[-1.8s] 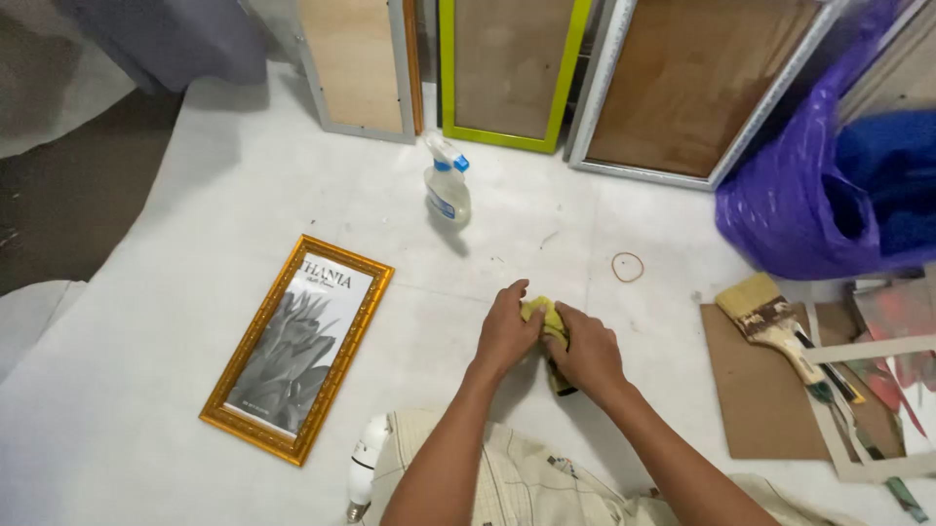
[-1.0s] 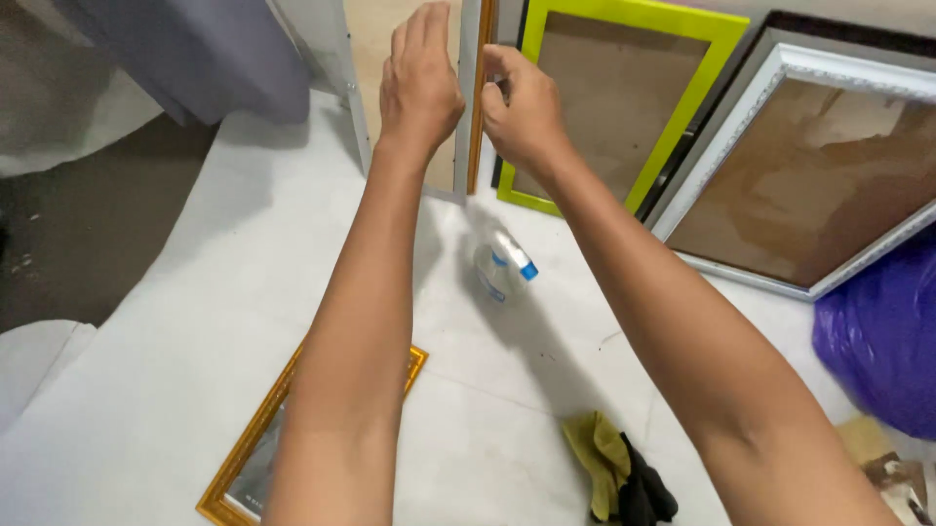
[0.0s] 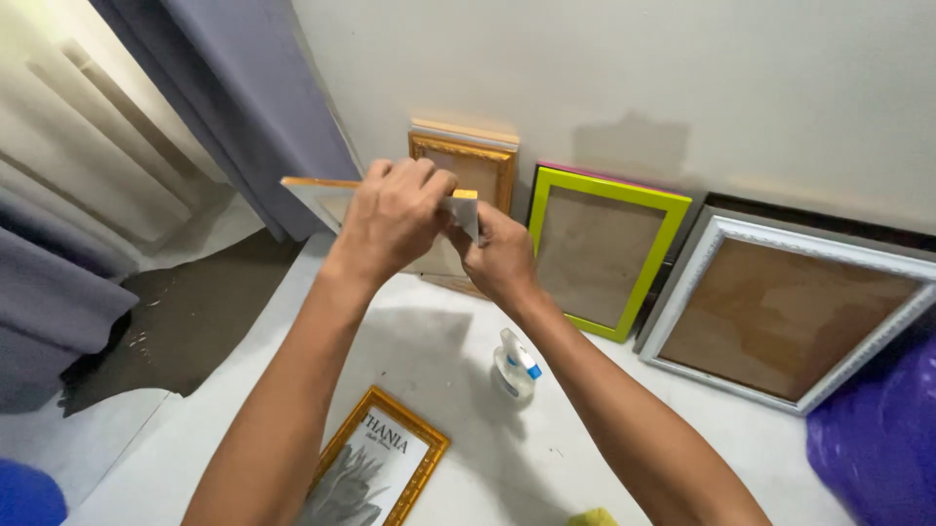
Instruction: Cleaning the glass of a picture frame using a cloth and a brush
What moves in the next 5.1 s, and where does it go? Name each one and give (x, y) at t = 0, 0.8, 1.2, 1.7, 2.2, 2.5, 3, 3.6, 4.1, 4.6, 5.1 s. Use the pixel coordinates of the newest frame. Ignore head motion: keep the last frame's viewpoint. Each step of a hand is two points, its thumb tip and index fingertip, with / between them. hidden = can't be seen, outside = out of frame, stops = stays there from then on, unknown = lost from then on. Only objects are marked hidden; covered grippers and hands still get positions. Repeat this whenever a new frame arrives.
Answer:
yellow-green cloth: (591, 519) outside outside outside stops
silver-gray picture frame: (395, 226) outside outside outside outside outside outside outside outside outside outside
plywood backing board: (402, 238) outside outside outside outside outside outside outside outside outside outside
left hand: (447, 215)/(441, 189) outside outside (569, 498)/(531, 469) (577, 488)/(557, 473) (526, 477)/(505, 467) (564, 500)/(542, 492) outside/(528, 516) outside/(526, 523) outside (560, 520)/outside
right hand: (445, 226)/(453, 227) outside/(602, 515) outside outside outside outside outside outside outside outside outside

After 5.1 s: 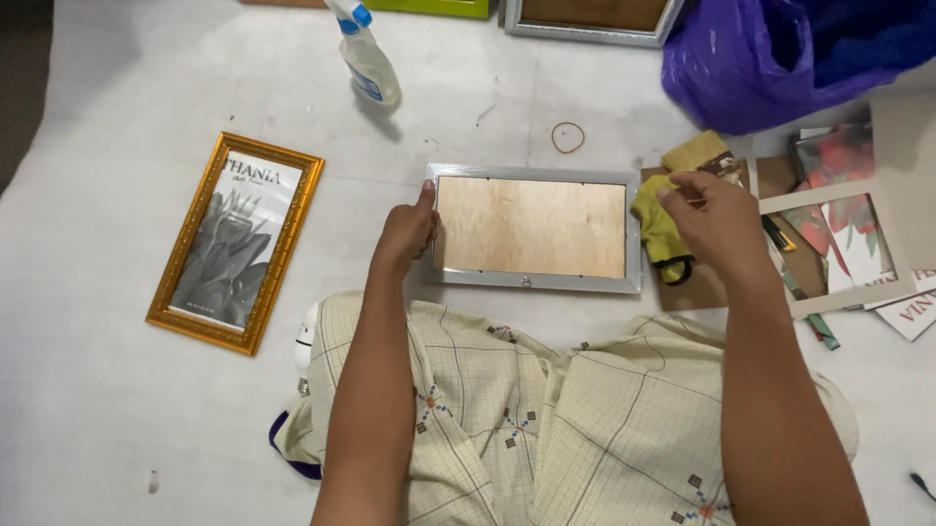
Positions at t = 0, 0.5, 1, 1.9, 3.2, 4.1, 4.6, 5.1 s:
left hand: (426, 186)/(436, 225) (465, 190)/(443, 242) (441, 215)/(441, 238) (438, 212)/(443, 235) (449, 225)/(446, 230) (442, 239)/(448, 230) (462, 234)/(457, 236) (464, 232)/(460, 232)
right hand: (665, 195)/(672, 185) (651, 197)/(663, 186) (630, 230)/(634, 222) (601, 227)/(624, 204) (497, 196)/(497, 187) (438, 205)/(467, 193) (431, 190)/(474, 174) (644, 274)/(646, 258)

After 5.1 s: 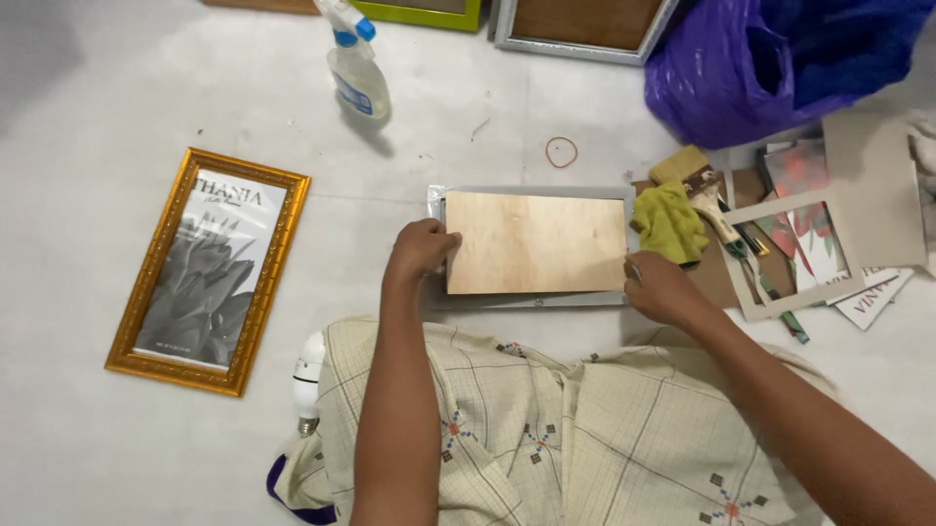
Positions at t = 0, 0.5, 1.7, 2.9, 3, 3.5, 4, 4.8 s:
plywood backing board: (535, 243) (531, 244) (530, 87) (520, 99) stops
clear plastic sheet: hidden hidden (531, 233) (518, 251) (520, 253) (513, 254) (516, 254) (523, 245)
left hand: (454, 247)/(448, 247) (449, 227)/(450, 215) (454, 113)/(421, 106) (451, 268)/(404, 238) (466, 272)/(406, 234) (469, 278)/(444, 256) (464, 262)/(455, 263) (457, 255)/(454, 248)
right hand: (628, 282)/(627, 266) (629, 254)/(630, 248) (649, 174)/(642, 170) (586, 272)/(624, 254) (585, 266)/(628, 240) (568, 277)/(583, 261) (578, 263)/(576, 262) (584, 238)/(580, 236)

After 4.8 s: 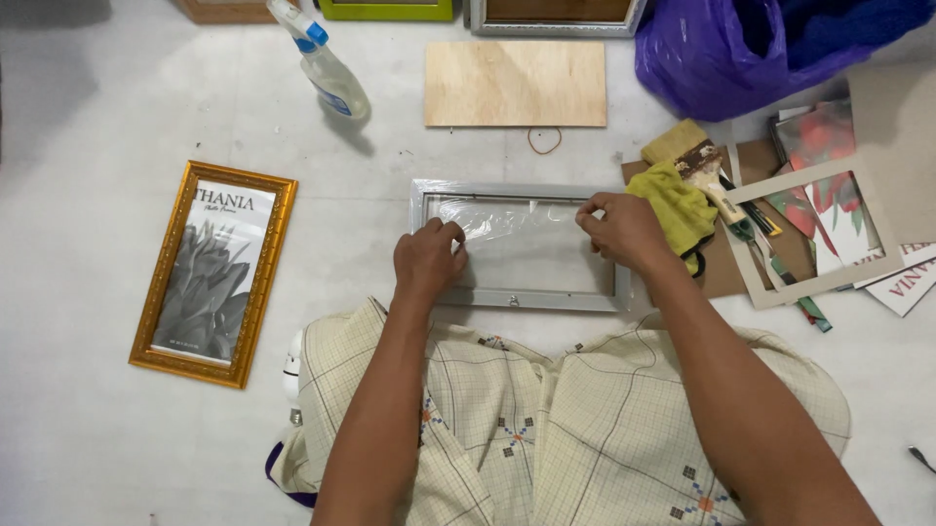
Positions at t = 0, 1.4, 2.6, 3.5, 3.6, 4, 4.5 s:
clear plastic sheet: (524, 234) (342, 230) (344, 218) stops
wide paintbrush: (703, 171) (703, 171) (703, 165) (713, 157) (723, 154) (648, 204) (602, 240)
left hand: (459, 247)/(455, 240) (304, 234)/(320, 241) (503, 303)/(503, 272) (503, 299)/(506, 290) (505, 298)/(506, 288) (505, 295)/(507, 286) (504, 274)/(494, 246)
right hand: (584, 224)/(582, 222) (587, 224)/(587, 208) (735, 216)/(754, 213) (752, 186)/(761, 176) (770, 162)/(775, 162) (689, 184)/(696, 174) (601, 237)/(601, 236)

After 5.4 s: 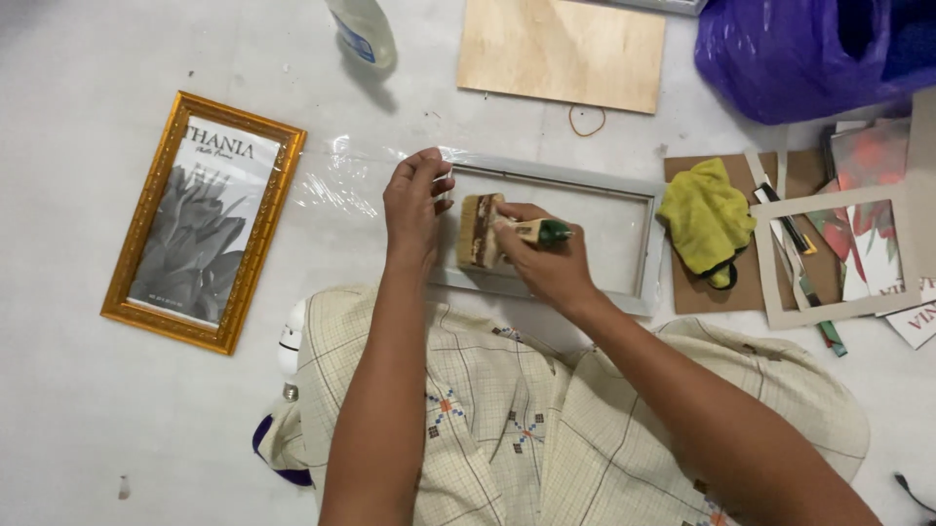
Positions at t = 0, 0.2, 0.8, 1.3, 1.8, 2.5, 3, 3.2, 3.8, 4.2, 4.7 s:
wide paintbrush: (505, 232) (503, 243) (683, 221) (670, 257) (708, 195) (683, 193) (651, 218) (657, 212) (502, 250) (509, 261) (598, 269)
left hand: (447, 163)/(439, 157) (450, 161)/(445, 157) (461, 163)/(458, 165) (470, 167)/(467, 166) (469, 167)/(465, 167) (461, 162)/(461, 165) (465, 164)/(462, 167) (465, 166)/(462, 167) (437, 162)/(443, 177) (421, 159)/(427, 173) (430, 158)/(428, 165)
right hand: (499, 230)/(501, 205) (505, 244)/(500, 219) (675, 217)/(682, 201) (655, 233)/(688, 231) (702, 188)/(705, 174) (666, 190)/(674, 177) (647, 202)/(668, 206) (666, 194)/(677, 199) (523, 255)/(527, 224) (530, 267)/(524, 250) (609, 279)/(608, 256)

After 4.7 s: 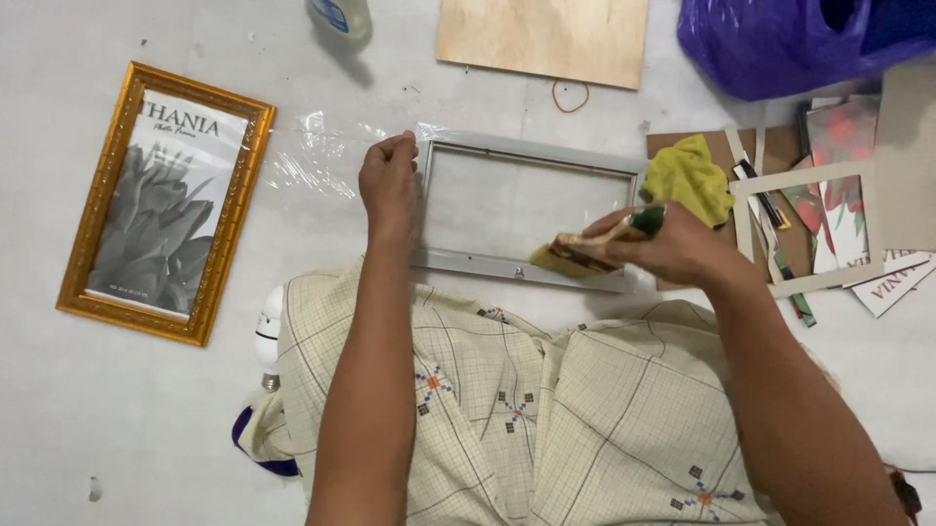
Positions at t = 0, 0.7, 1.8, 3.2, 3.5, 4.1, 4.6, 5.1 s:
wide paintbrush: (591, 248) (643, 231) (561, 201) (633, 217) (523, 217) (650, 207) (621, 239) (659, 183)
left hand: (414, 136)/(412, 144) (418, 137)/(410, 144) (387, 128)/(359, 143) (396, 118)/(377, 132) (388, 117)/(379, 128) (386, 114)/(383, 125) (417, 116)/(419, 129) (492, 168)/(466, 155)
right hand: (599, 259)/(597, 236) (650, 204)/(678, 234) (571, 197)/(569, 180) (629, 207)/(636, 200) (532, 227)/(533, 203) (654, 216)/(652, 196) (620, 224)/(636, 220) (653, 165)/(675, 184)

